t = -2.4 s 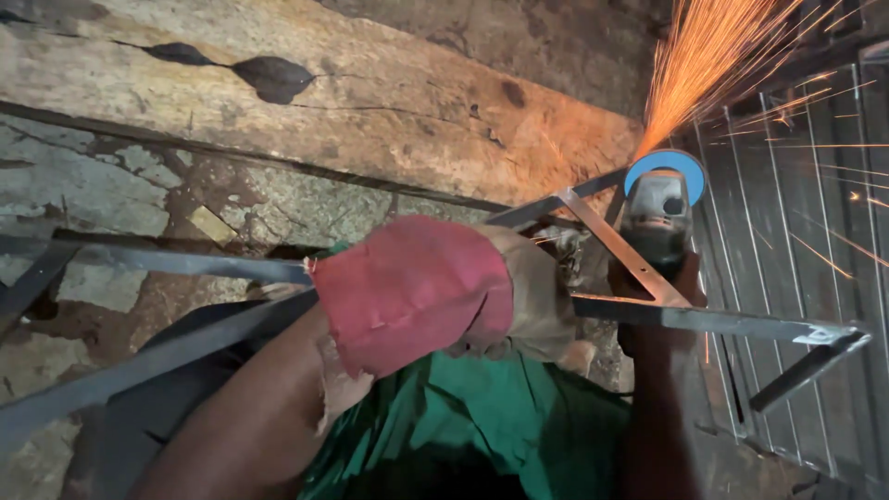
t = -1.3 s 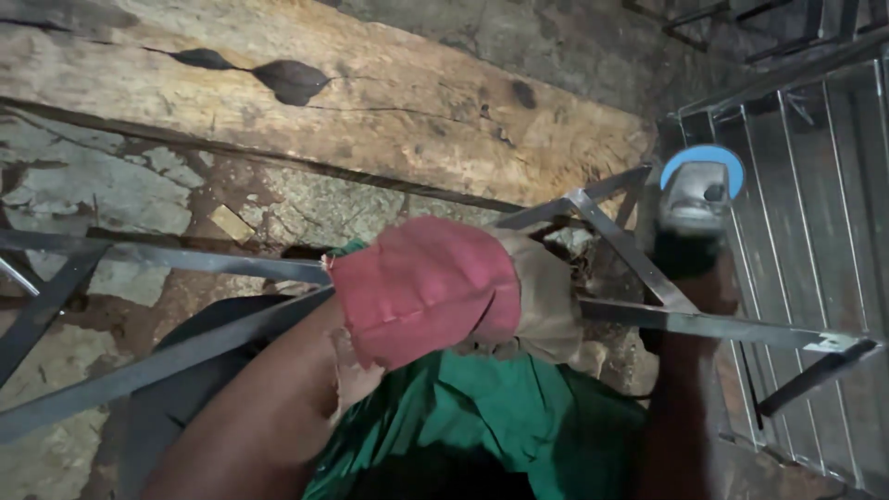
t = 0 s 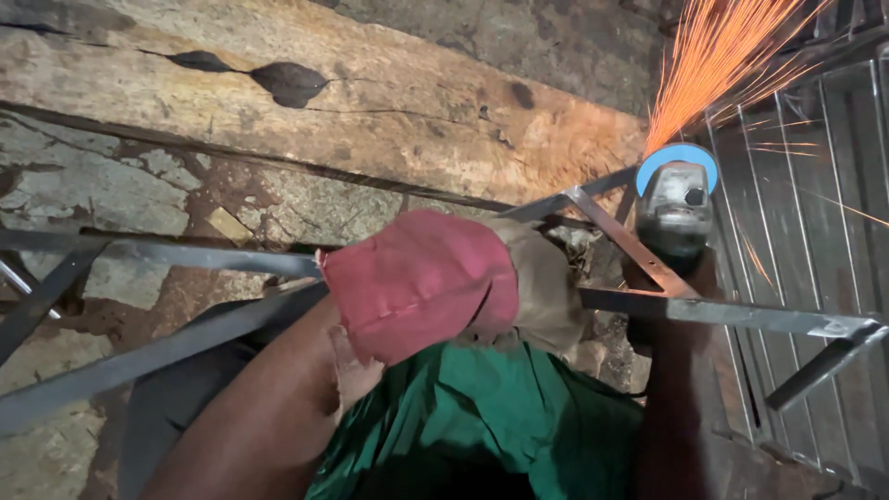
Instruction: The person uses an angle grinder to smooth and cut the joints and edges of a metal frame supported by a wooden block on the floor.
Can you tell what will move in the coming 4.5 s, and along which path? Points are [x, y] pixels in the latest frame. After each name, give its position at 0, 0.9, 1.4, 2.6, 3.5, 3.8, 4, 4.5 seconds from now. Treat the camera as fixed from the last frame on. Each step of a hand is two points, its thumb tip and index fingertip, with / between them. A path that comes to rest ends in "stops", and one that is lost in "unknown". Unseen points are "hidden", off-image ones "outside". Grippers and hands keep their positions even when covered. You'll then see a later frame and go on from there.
welded steel frame: [451, 282] [453, 281] [456, 281] [464, 281] [470, 280] stops
left hand: [407, 311]/[392, 300] [418, 312]/[395, 298] [424, 311]/[397, 297] [434, 311]/[400, 296] [444, 321]/[405, 304] stops
right hand: [630, 260]/[679, 251] [641, 256]/[657, 256] [629, 246]/[665, 239] [651, 248]/[687, 246] [639, 262]/[670, 256] [632, 255]/[671, 258] stops

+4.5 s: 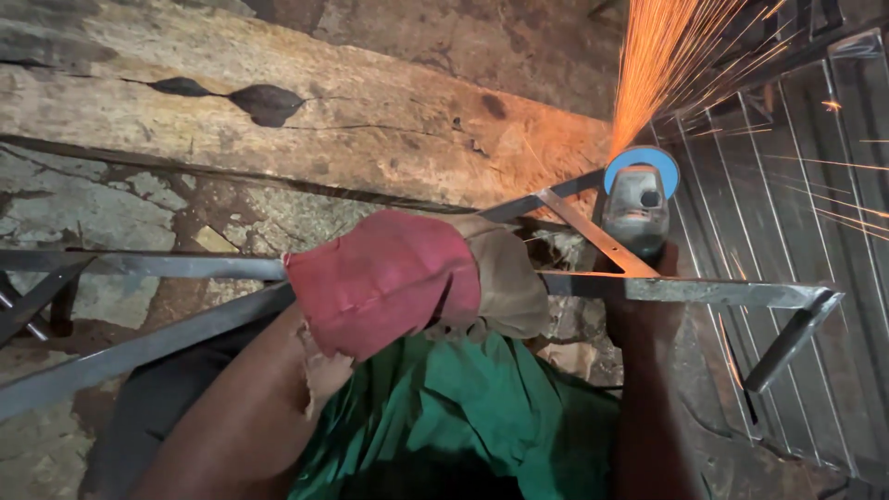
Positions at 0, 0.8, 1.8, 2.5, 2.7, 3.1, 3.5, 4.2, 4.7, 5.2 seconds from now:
left hand: [388, 322]/[361, 306] [393, 333]/[364, 311] [394, 338]/[368, 312] [376, 332]/[361, 318] [393, 332]/[357, 320] [383, 335]/[363, 321] [364, 332]/[360, 321] [434, 288]/[408, 305] [469, 326]/[413, 327] [409, 306]/[369, 300]
right hand: [597, 257]/[640, 252] [597, 251]/[641, 243] [595, 265]/[638, 248] [601, 256]/[638, 242] [597, 271]/[634, 255] [600, 267]/[645, 253] [594, 262]/[642, 249] [603, 263]/[654, 253] [596, 260]/[647, 246] [607, 265]/[663, 251]

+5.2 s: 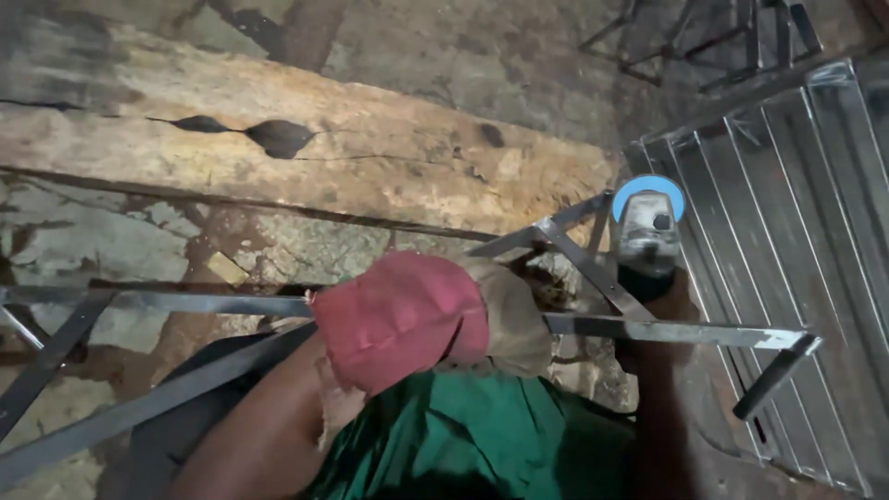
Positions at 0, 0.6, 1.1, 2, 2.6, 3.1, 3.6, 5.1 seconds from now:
left hand: [419, 333]/[381, 325] [445, 325]/[396, 327] [445, 313]/[402, 321] [449, 309]/[415, 317] [451, 308]/[425, 319] [451, 311]/[430, 322] [451, 313]/[436, 326] unknown

